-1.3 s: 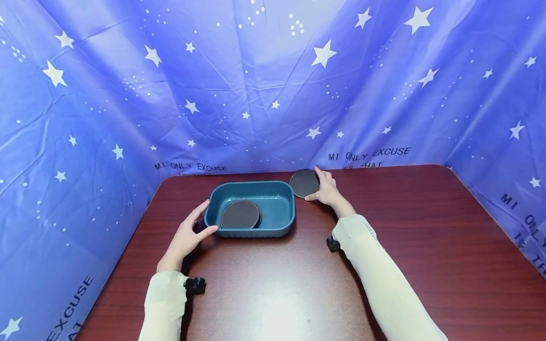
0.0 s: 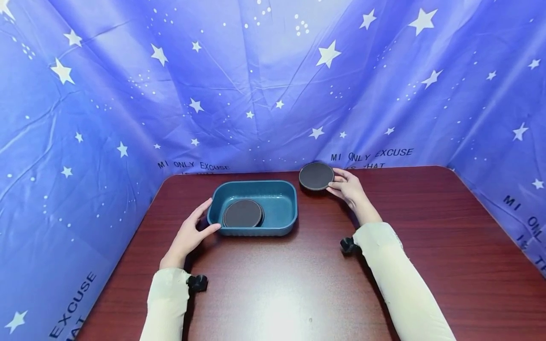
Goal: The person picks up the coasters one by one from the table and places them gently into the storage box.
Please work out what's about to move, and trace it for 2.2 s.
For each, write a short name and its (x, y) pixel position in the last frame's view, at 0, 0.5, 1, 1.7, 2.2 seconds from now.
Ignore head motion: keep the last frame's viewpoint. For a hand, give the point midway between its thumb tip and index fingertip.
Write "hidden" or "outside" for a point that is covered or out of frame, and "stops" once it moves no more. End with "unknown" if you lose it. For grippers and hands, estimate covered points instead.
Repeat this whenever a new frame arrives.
dark gray round coaster: (317, 176) (303, 170) (275, 181) (252, 202) (249, 206)
right hand: (336, 177) (324, 170) (297, 178) (271, 195) (267, 200)

